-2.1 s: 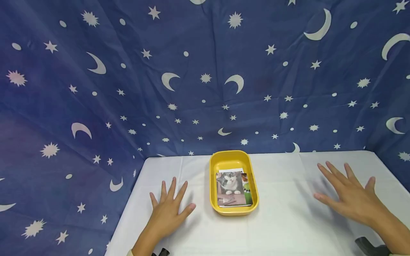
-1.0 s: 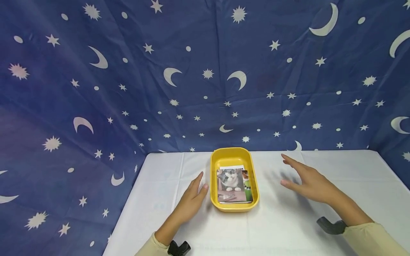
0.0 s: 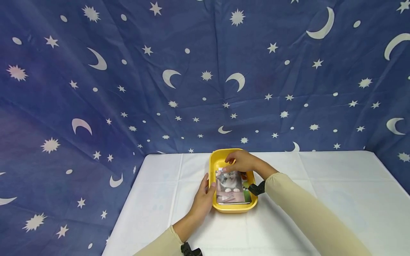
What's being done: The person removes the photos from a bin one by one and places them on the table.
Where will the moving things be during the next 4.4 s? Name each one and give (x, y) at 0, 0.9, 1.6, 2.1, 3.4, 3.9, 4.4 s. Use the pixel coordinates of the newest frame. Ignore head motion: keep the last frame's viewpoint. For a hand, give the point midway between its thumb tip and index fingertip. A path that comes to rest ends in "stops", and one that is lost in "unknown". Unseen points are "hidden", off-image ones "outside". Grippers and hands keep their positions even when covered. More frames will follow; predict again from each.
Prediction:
right hand: (224, 166) (222, 174) (222, 178) (225, 178) (227, 178) (226, 179) (224, 177)

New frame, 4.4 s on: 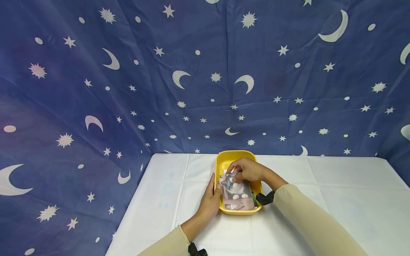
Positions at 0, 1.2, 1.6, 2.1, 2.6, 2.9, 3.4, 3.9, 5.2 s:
photo of a gray-and-white cat on pink: (237, 191) (255, 172) (271, 166) (277, 169) (274, 172) (273, 173) (274, 173) (274, 173) (275, 169)
right hand: (230, 178) (260, 158) (277, 154) (282, 158) (278, 161) (278, 162) (278, 161) (278, 160) (259, 152)

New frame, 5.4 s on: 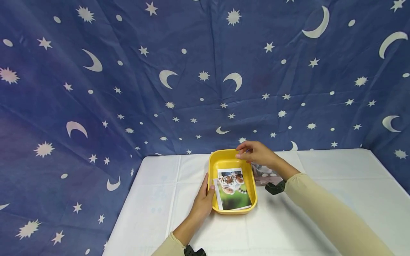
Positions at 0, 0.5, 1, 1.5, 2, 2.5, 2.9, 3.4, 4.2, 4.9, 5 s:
right hand: (236, 154) (220, 174) (222, 181) (223, 180) (223, 181) (226, 180) (227, 181) (226, 179) stops

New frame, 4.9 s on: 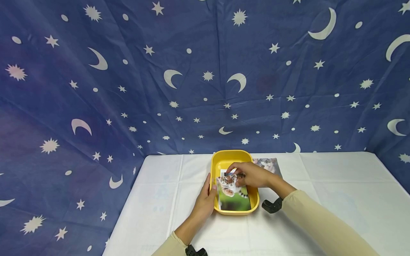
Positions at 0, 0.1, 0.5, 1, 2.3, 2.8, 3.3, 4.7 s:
photo of a tiger cub on green: (233, 193) (233, 192) (240, 183) (265, 181) (278, 207) (278, 208) (276, 210) (276, 210)
right hand: (231, 179) (232, 179) (241, 169) (268, 168) (278, 191) (278, 190) (283, 184) (222, 176)

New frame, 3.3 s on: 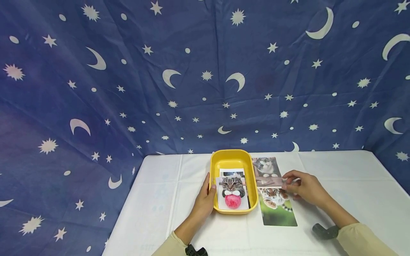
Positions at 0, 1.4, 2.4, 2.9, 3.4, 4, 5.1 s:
photo of a tabby cat with pink yarn ball: (232, 193) (232, 193) (231, 193) (230, 194) (231, 193) (232, 187) (302, 187)
right hand: (282, 182) (222, 175) (225, 180) (224, 182) (228, 184) (233, 174) (301, 172)

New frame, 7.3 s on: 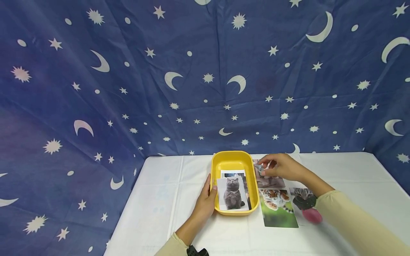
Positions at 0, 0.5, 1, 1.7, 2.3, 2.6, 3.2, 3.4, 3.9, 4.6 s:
photo of a sitting gray cat on white: (233, 194) (233, 194) (233, 194) (233, 194) (233, 194) (233, 194) (247, 174) (263, 169) (294, 161) (300, 168)
right hand: (259, 170) (228, 172) (224, 179) (229, 177) (230, 183) (232, 184) (250, 159) (265, 154) (297, 147) (300, 152)

